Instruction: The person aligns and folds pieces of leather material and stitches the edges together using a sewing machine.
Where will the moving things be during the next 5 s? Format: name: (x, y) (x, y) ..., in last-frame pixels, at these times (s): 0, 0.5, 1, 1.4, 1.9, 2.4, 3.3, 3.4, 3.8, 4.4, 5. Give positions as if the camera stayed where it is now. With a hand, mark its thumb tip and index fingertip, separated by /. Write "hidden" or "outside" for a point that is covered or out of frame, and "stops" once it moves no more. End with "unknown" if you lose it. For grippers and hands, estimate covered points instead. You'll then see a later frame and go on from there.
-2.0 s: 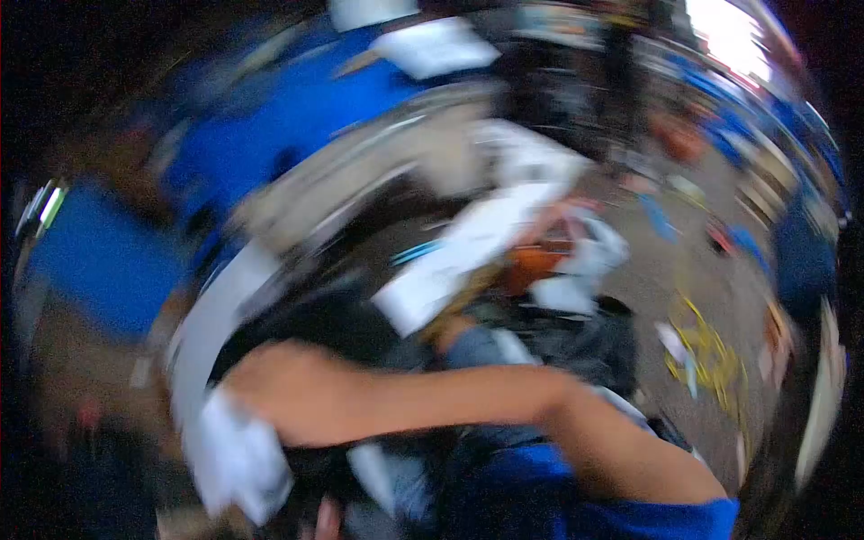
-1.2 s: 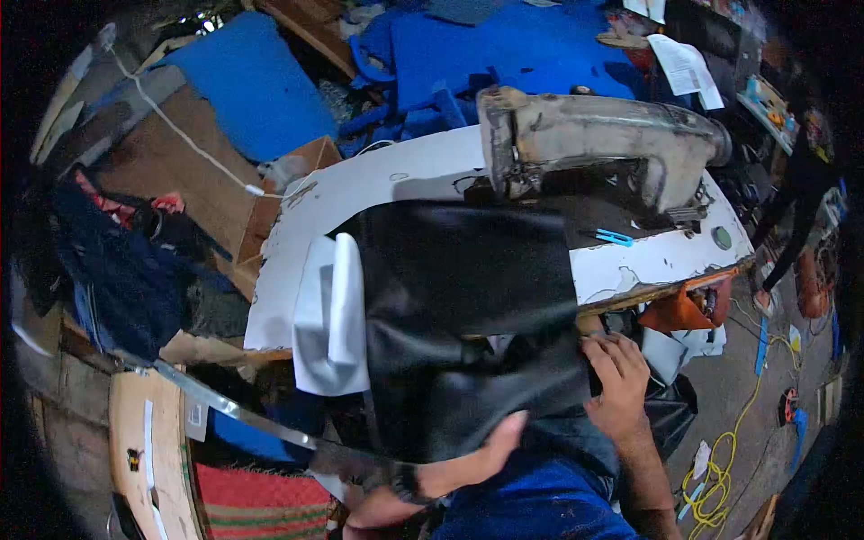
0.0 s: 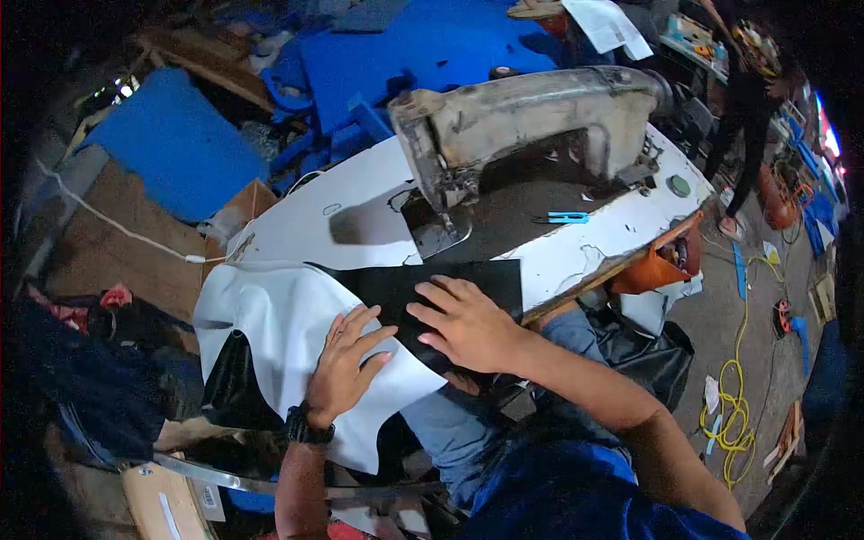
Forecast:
black leather piece with white backing: (344, 344) (410, 297) (438, 307) (446, 299) (415, 322) (353, 345) (363, 342) (362, 342) (356, 338) (405, 319) (347, 342)
left hand: (386, 358)/(387, 331) (330, 281)/(331, 274) (440, 287)/(432, 283) (441, 288)/(435, 280) (426, 287)/(426, 281) (430, 248)/(422, 244) (436, 241)/(435, 238) (416, 240)/(413, 241) (444, 284)/(451, 267) (431, 288)/(435, 273) (427, 241)/(422, 225)
right hand: (420, 337)/(415, 314) (396, 351)/(387, 304) (478, 344)/(471, 300) (471, 345)/(460, 318) (475, 350)/(466, 315) (492, 348)/(462, 315) (490, 350)/(463, 313) (489, 351)/(464, 314) (473, 335)/(451, 302) (477, 316)/(467, 291) (483, 319)/(465, 297)

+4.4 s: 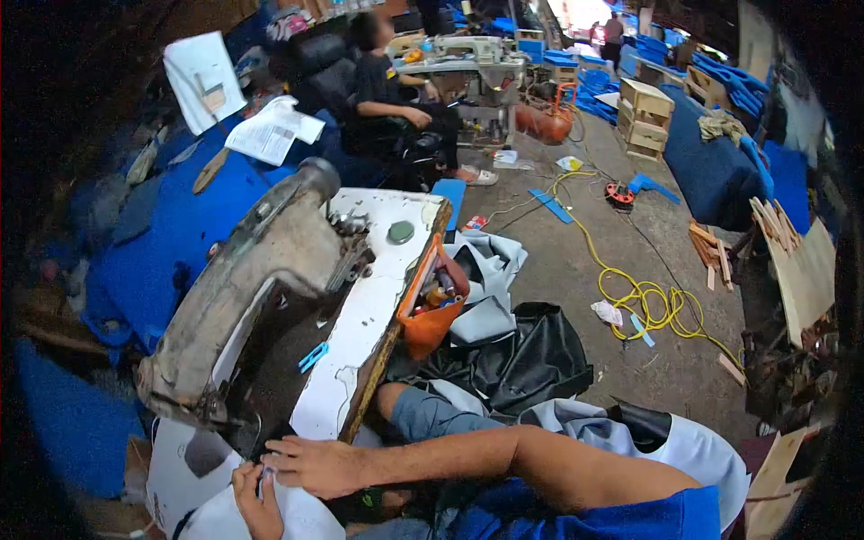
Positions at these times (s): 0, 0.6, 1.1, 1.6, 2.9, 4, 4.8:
black leather piece with white backing: (263, 513) outside outside (256, 512) (273, 480) outside (270, 533)
left hand: (264, 480)/(260, 465) (238, 446)/(228, 435) (258, 455)/(238, 439) (250, 471)/(252, 463) (254, 472)/(250, 465) (250, 460)/(246, 463) (253, 457)/(248, 462)
right hand: (305, 480)/(284, 468) (307, 482)/(281, 477) (307, 481)/(281, 476) (291, 476)/(266, 465) (299, 508)/(272, 486) (338, 501)/(294, 486) (343, 500)/(296, 485)

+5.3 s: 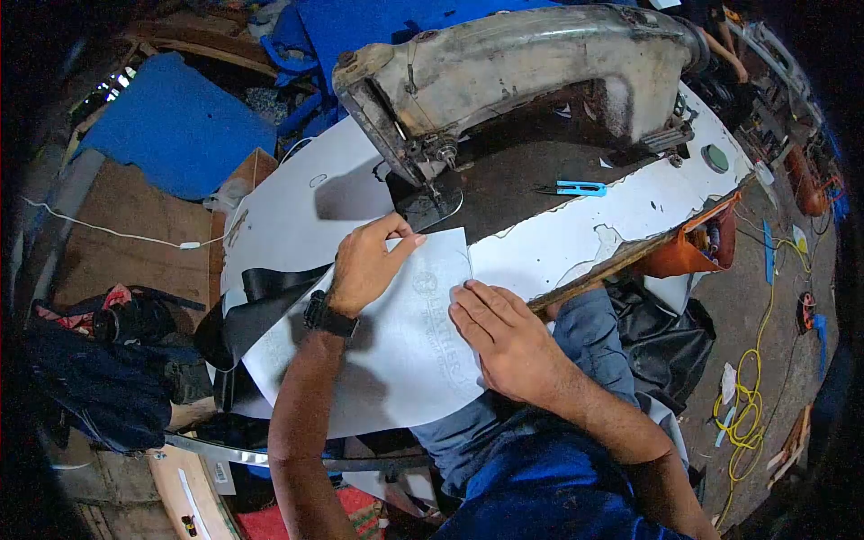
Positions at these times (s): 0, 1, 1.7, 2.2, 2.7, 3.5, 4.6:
black leather piece with white backing: (367, 340) (350, 322) (348, 313) (349, 312) (353, 319) stops
left hand: (416, 240)/(404, 240) (421, 245)/(441, 220) (418, 238)/(434, 209) stops
right hand: (485, 357)/(458, 309) (487, 298)/(473, 278) (487, 287)/(472, 270) (485, 288)/(471, 270) outside (715, 94)/(710, 75) (662, 151)/(659, 145)

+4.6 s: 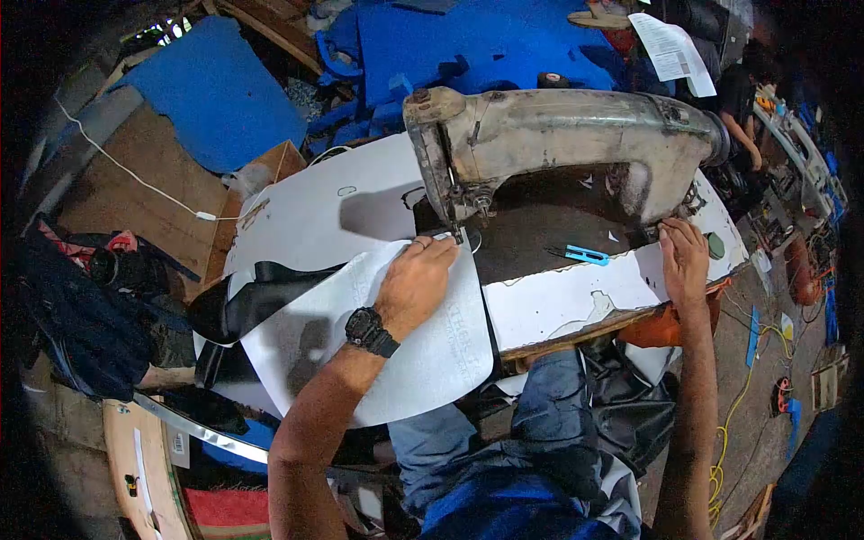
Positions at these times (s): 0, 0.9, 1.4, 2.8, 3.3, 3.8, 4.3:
black leather piece with white backing: (358, 331) (369, 330) (376, 335) (378, 352) (379, 353) (375, 355) (358, 342)
left hand: (440, 267)/(452, 250) (443, 276)/(460, 259) (445, 266)/(455, 251) (455, 417)/(475, 401) (466, 418)/(487, 403) (473, 423)/(488, 406) (380, 395)/(397, 367)
right hand: (666, 234)/(664, 228) (661, 245)/(666, 229) (637, 324)/(643, 303) (509, 398)/(493, 398) (510, 399)/(493, 403) (524, 404)/(516, 389) (513, 412)/(500, 396)

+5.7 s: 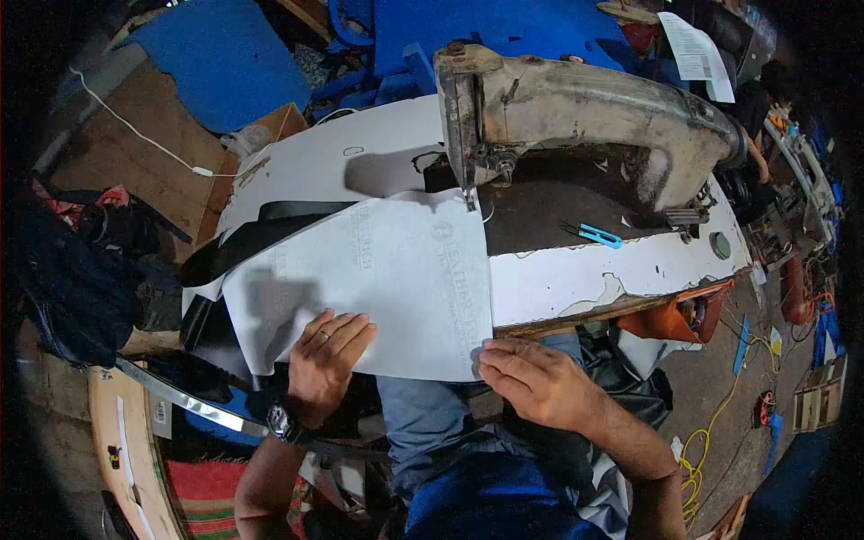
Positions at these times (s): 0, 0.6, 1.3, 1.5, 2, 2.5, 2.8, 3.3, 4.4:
black leather piece with white backing: (354, 283) (349, 267) (344, 240) (346, 230) (345, 204) (394, 186) (439, 186) (423, 180) (336, 207)
left hand: (356, 350)/(371, 330) (354, 323)/(371, 300) (355, 289)/(373, 268) (346, 279)/(374, 256) (353, 249)/(370, 232) (369, 245)/(381, 216) (481, 260)/(476, 241) (461, 252)/(469, 245) (436, 262)/(465, 251)
right hand: (502, 390)/(486, 368) (506, 351)/(490, 333) (504, 305)/(490, 289) (503, 294)/(490, 277) (489, 261)/(481, 253) (470, 254)/(480, 247) (462, 238)/(469, 232) (472, 248)/(483, 245) (482, 273)/(486, 256)

